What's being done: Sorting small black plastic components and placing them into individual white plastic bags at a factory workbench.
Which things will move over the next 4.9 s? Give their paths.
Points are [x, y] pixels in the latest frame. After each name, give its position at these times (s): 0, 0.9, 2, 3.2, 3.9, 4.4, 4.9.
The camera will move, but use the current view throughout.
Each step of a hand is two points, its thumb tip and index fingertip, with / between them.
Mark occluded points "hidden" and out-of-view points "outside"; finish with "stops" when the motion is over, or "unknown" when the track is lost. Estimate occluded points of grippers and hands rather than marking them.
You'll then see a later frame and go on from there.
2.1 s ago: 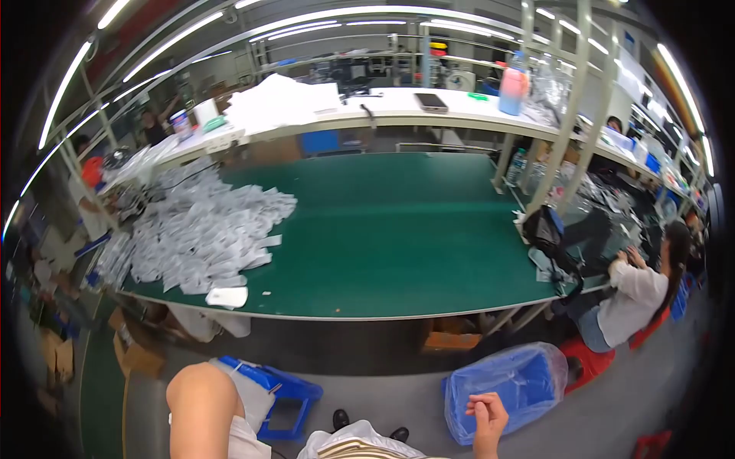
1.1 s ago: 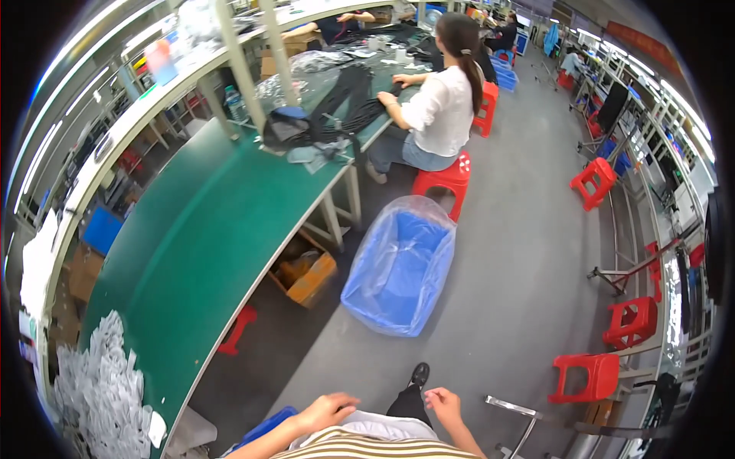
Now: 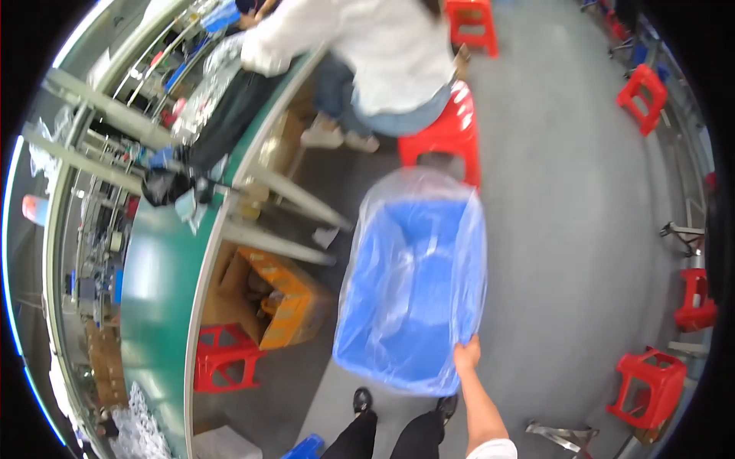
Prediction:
blue plastic bin with clear liner: [413, 287] [646, 129] outside outside outside outside outside
left hand: [259, 458]/outside [517, 165]/[511, 174] [554, 0]/[553, 6] outside outside outside outside
right hand: [458, 343]/[469, 337] [689, 218]/[693, 213] unknown

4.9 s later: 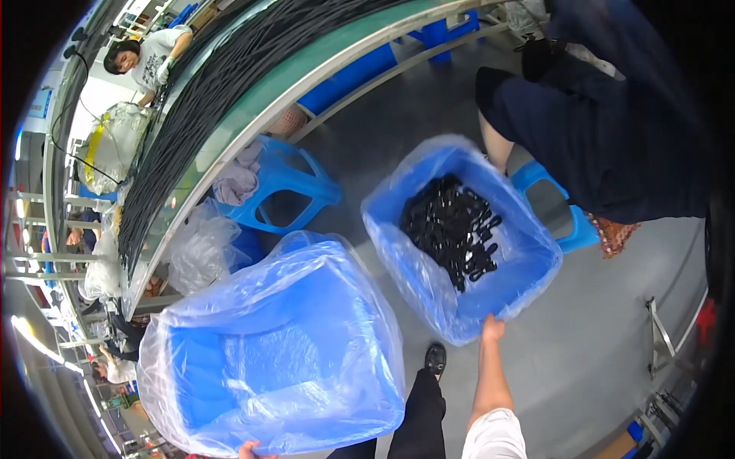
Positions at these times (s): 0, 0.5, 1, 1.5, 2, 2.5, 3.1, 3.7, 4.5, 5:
blue plastic bin with clear liner: [273, 350] [340, 298] [414, 232] [430, 225] [419, 215] [419, 215] [419, 215] hidden hidden hidden
blue plastic bin with clear liner: [462, 241] [531, 400] [496, 419] [496, 419] [491, 434] [493, 435] outside [203, 404] [168, 454] [154, 435]
pile of coiled black cables: [450, 229] [512, 382] [493, 408] [493, 408] [492, 410] [491, 410] [404, 457] [228, 413] [183, 458] [165, 439]
left hand: [250, 439]/[256, 430] [284, 364]/[289, 350] [361, 267]/[363, 262] [378, 241]/[378, 241] [407, 340]/[409, 334] [459, 369]/[457, 358] outside/[317, 447] outside outside outside
right hand: [488, 313]/[490, 322] [504, 440]/[508, 442] outside outside outside outside outside [170, 406]/[170, 398] [142, 426]/[144, 423] [131, 416]/[133, 414]

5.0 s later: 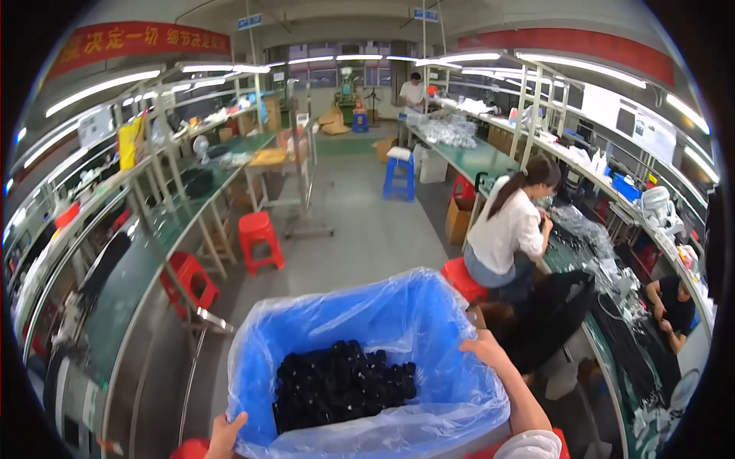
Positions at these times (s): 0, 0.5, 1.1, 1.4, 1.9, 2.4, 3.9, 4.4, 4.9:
blue plastic bin with clear liner: [365, 369] [367, 235] [406, 185] [429, 183] [453, 167] [439, 150] [454, 132] [455, 129] [451, 126]
pile of coiled black cables: [342, 383] [352, 268] [401, 213] [430, 207] [464, 192] [449, 178] [464, 169] [469, 169] [473, 169]
left hand: [247, 419]/[241, 413] [282, 251]/[279, 261] [351, 174]/[349, 183] [382, 152]/[384, 160] [424, 144]/[427, 151] [439, 157]/[440, 158] [450, 169]/[450, 169] stops
right hand: [463, 343]/[462, 340] [429, 220]/[429, 225] [461, 171]/[458, 177] [477, 177]/[476, 182] [464, 139]/[466, 145] [448, 116]/[452, 122] [467, 107]/[471, 109] [468, 104]/[469, 106] [453, 99]/[455, 101]

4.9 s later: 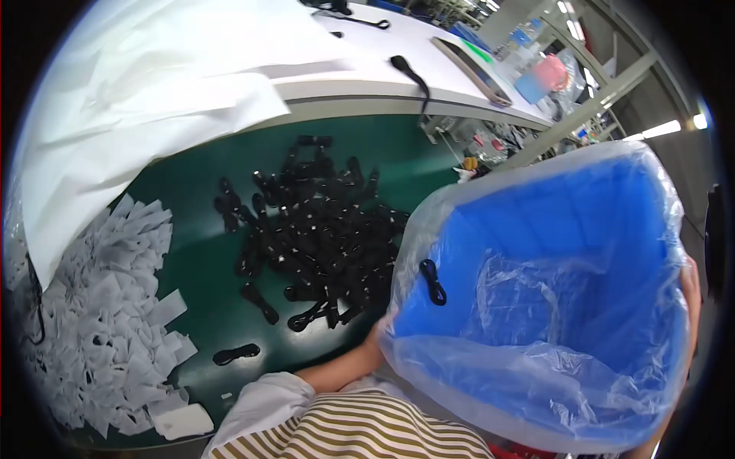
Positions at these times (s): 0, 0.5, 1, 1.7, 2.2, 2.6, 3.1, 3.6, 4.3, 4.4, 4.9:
blue plastic bin with clear liner: [537, 296] [541, 349] [527, 370] [462, 357] [439, 327] [431, 328] stops
coiled black cable: [433, 282] [461, 332] [467, 298] hidden hidden hidden hidden hidden hidden hidden hidden
coiled black cable: [237, 355] [237, 355] [237, 355] [237, 355] [237, 355] [241, 310] [238, 293] hidden hidden hidden hidden
stack of flat white plastic bags: [184, 421] [184, 421] [184, 421] [184, 421] [184, 421] [184, 421] [184, 421] [184, 421] [184, 421] [178, 406] [177, 400]
left hand: [395, 309]/[413, 314] [452, 326]/[459, 311] [449, 297]/[457, 292] [324, 364]/[314, 349] [270, 361]/[216, 354] [290, 317]/[245, 292] [266, 304]/[227, 301] [322, 359]/[311, 349] outside outside outside
right hand: [655, 252]/[646, 243] [654, 349]/[654, 336] [629, 378]/[629, 366] [495, 342]/[486, 348] [443, 347]/[428, 352] [435, 330]/[428, 335] [356, 327]/[359, 300] [334, 296]/[324, 281] [217, 417]/[210, 407] [193, 392]/[189, 373] [187, 397]/[184, 370]

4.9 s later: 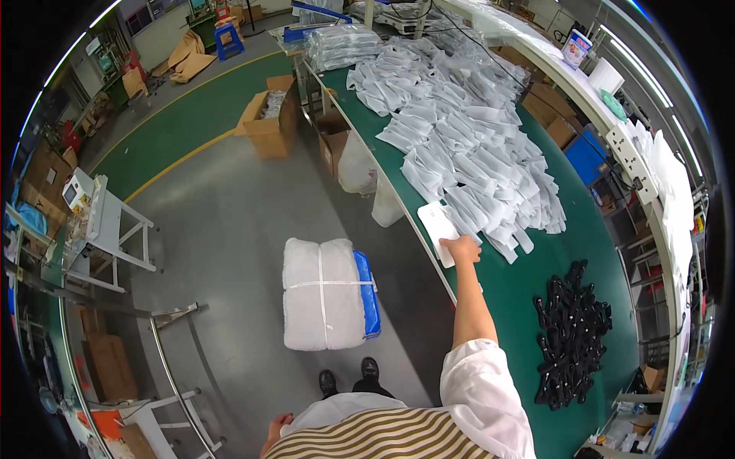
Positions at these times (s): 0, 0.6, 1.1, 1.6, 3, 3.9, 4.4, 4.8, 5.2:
stack of flat white plastic bags: [441, 233] [445, 255] [495, 323] [498, 323] [501, 326] [511, 329] [519, 328] stops
blue stool with white cushion: [330, 295] [330, 295] [330, 295] [330, 295] [331, 342] hidden hidden hidden hidden
coiled black cable: hidden hidden hidden hidden [547, 369] [533, 373] [515, 362] [519, 355] [507, 366]
white plastic bag: hidden hidden hidden hidden hidden hidden hidden [509, 333] [525, 330]
left hand: [290, 416]/[289, 414] [293, 400]/[293, 399] [314, 378]/[314, 378] [292, 362]/[293, 362] [332, 387]/[345, 377] [499, 356]/[507, 351] [502, 345]/[507, 341] [509, 339]/[511, 337] [511, 348]/[513, 347]
right hand: [441, 243]/[461, 244] [449, 264]/[462, 260] [493, 337]/[507, 328] [502, 336]/[518, 327] [541, 386]/[544, 381] [528, 382]/[536, 377] [507, 376]/[519, 368] [511, 369]/[524, 362] [504, 370]/[516, 363]

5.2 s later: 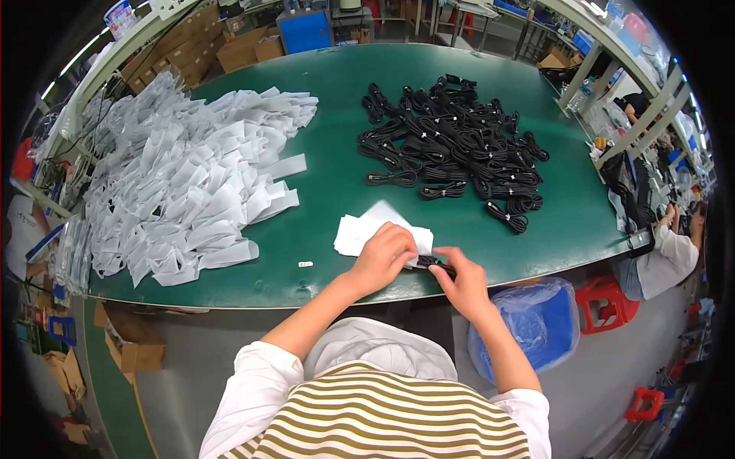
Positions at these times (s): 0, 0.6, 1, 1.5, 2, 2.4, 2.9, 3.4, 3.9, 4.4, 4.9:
coiled black cable: [434, 264] [423, 250] hidden hidden hidden hidden hidden hidden hidden hidden hidden
white plastic bag: [390, 226] [400, 255] [378, 260] [311, 188] [303, 191] stops
coiled black cable: [392, 179] [392, 179] [392, 179] [389, 180] [445, 215] [431, 251] [422, 243] hidden hidden hidden hidden
white plastic bag: hidden hidden hidden hidden hidden [394, 245] [403, 239] [310, 186] [308, 199] stops
coiled black cable: [442, 190] [442, 190] [442, 190] [442, 190] [442, 190] [442, 190] [442, 190] [440, 202] [447, 222] [432, 262] [435, 250]
white plastic bag: hidden hidden hidden hidden hidden hidden hidden hidden [379, 243] [379, 232] [376, 221]
left hand: [411, 251]/[409, 249] [406, 243]/[404, 244] [390, 251]/[392, 245] [311, 194]/[308, 174] [411, 251]/[408, 247] [405, 245]/[404, 242] [406, 235]/[403, 233] [320, 171]/[315, 167] [415, 252]/[414, 248] [414, 254]/[414, 250] [411, 250]/[410, 246]
right hand: [439, 269]/[437, 249] [431, 262]/[436, 246] [401, 249]/[400, 247] [406, 182]/[402, 170] [448, 228]/[452, 210] [443, 262]/[440, 247] [422, 252]/[422, 235] [455, 199]/[449, 186] [455, 237]/[455, 220] [442, 266]/[439, 252] [443, 240]/[442, 241]

